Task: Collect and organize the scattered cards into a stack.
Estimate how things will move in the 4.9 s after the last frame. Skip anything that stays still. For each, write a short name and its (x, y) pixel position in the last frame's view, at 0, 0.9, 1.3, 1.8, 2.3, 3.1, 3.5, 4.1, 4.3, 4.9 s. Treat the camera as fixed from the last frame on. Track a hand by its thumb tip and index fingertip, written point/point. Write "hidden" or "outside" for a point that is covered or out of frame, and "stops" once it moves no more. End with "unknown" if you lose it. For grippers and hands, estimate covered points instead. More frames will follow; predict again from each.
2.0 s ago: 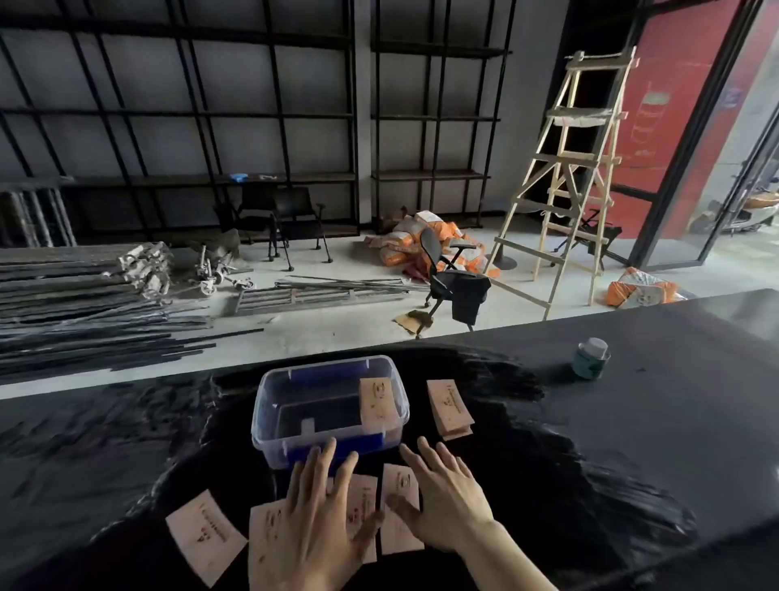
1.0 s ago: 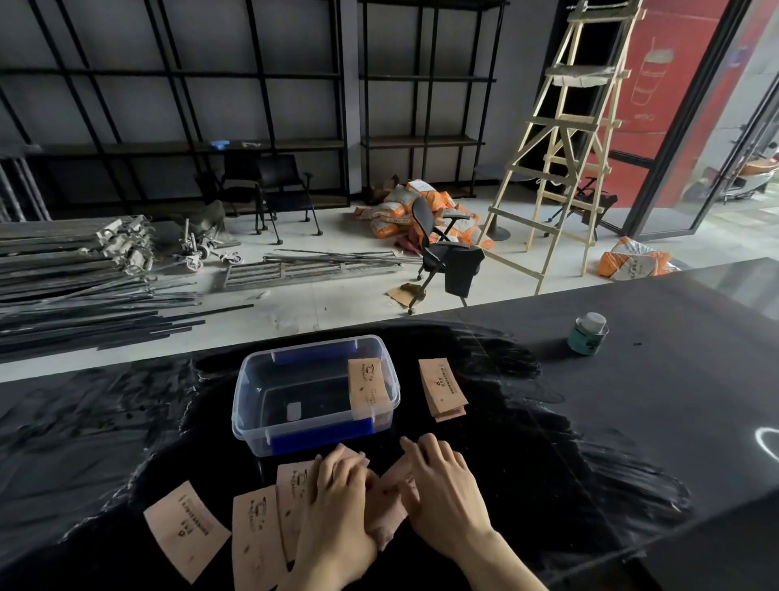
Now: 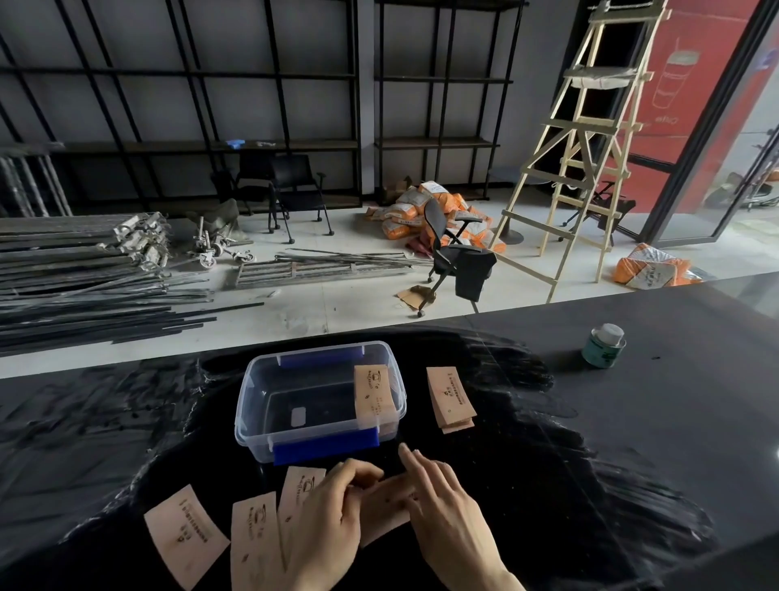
stack of brown paper cards: (386, 509) (375, 510) (380, 514) (378, 511) (381, 507) (340, 511) (340, 513) (297, 518) (285, 521) (304, 513)
brown paper card: (298, 500) (320, 499) (348, 501) (355, 483) hidden hidden hidden hidden hidden hidden
brown paper card: (256, 540) (256, 540) (256, 540) (256, 540) (256, 540) (283, 527) hidden hidden hidden hidden
brown paper card: (186, 535) (186, 535) (186, 535) (186, 535) (186, 535) (186, 535) (186, 535) (170, 526) (192, 519) hidden
left hand: (361, 487)/(385, 476) (341, 524)/(311, 476) (334, 505)/(339, 475) (340, 488)/(346, 465) (393, 505)/(393, 478) (301, 532)/(274, 477) (314, 492)/(336, 461) (215, 523)/(161, 518) (213, 543)/(179, 507) (300, 531)/(310, 484)
right hand: (404, 506)/(401, 445) (402, 518)/(394, 477) (404, 520)/(398, 481) (402, 528)/(395, 477) (391, 521)/(381, 475) (375, 522)/(361, 476) (366, 512)/(357, 456) (334, 517)/(324, 484) (321, 524)/(310, 488) (308, 516)/(312, 449)

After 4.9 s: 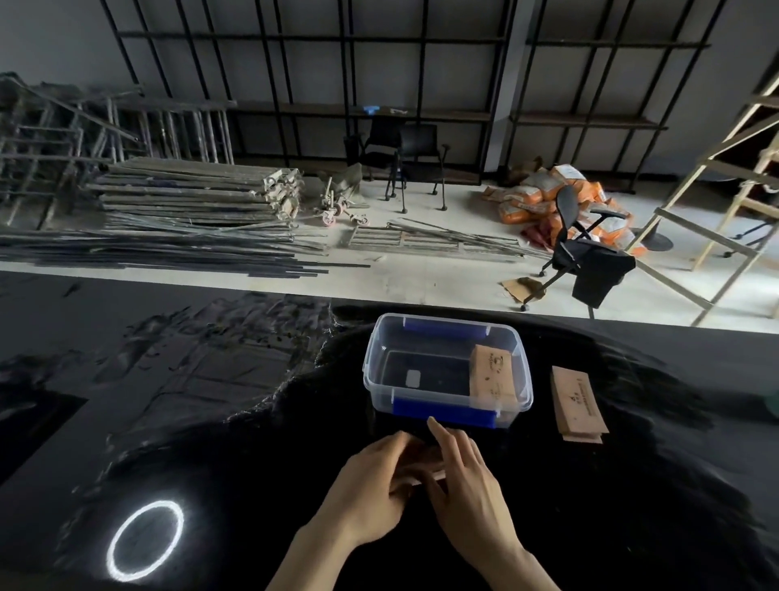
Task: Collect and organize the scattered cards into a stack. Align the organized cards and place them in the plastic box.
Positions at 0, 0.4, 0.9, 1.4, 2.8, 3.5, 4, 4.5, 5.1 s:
stack of brown paper cards: (420, 469) (463, 462) (606, 410) (576, 386) (424, 440) (426, 442) (426, 438) (443, 448) (420, 460)
left hand: (411, 484)/(426, 445) (436, 476)/(458, 444) (607, 415)/(593, 406) (581, 396)/(546, 376) (410, 478)/(420, 427) (402, 426)/(415, 415) (401, 424)/(422, 419) (429, 486)/(425, 438) (411, 436)/(407, 415)
right hand: (418, 473)/(432, 413) (472, 474)/(467, 436) (611, 421)/(623, 411) (589, 388)/(587, 386) (428, 473)/(422, 423) (455, 416)/(417, 425) (477, 415)/(427, 427) (500, 427)/(453, 432) (458, 432)/(444, 443)

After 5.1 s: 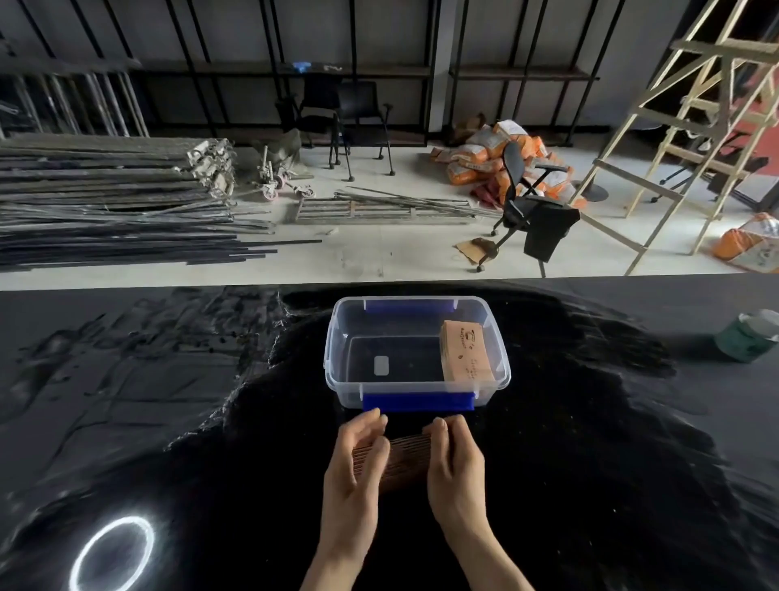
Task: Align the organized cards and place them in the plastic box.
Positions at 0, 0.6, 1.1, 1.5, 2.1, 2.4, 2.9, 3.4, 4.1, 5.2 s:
stack of brown paper cards: (400, 461) (403, 457) (406, 458) (409, 463) (429, 399) (429, 382) (377, 344) (405, 361) (424, 384) (428, 387)
left hand: (388, 439)/(381, 413) (350, 427)/(370, 419) (356, 425)/(374, 416) (407, 488)/(427, 429) (437, 432)/(412, 397) (429, 396)/(417, 380) (378, 332)/(358, 332) (409, 349)/(384, 352) (430, 381)/(396, 375) (429, 383)/(404, 363)
right hand: (438, 421)/(424, 436) (442, 421)/(430, 445) (446, 423)/(432, 447) (445, 425)/(434, 452) (437, 419)/(442, 386) (443, 390)/(439, 367) (403, 426)/(408, 374) (498, 403)/(507, 362) (522, 402)/(539, 367) (522, 401)/(539, 368)

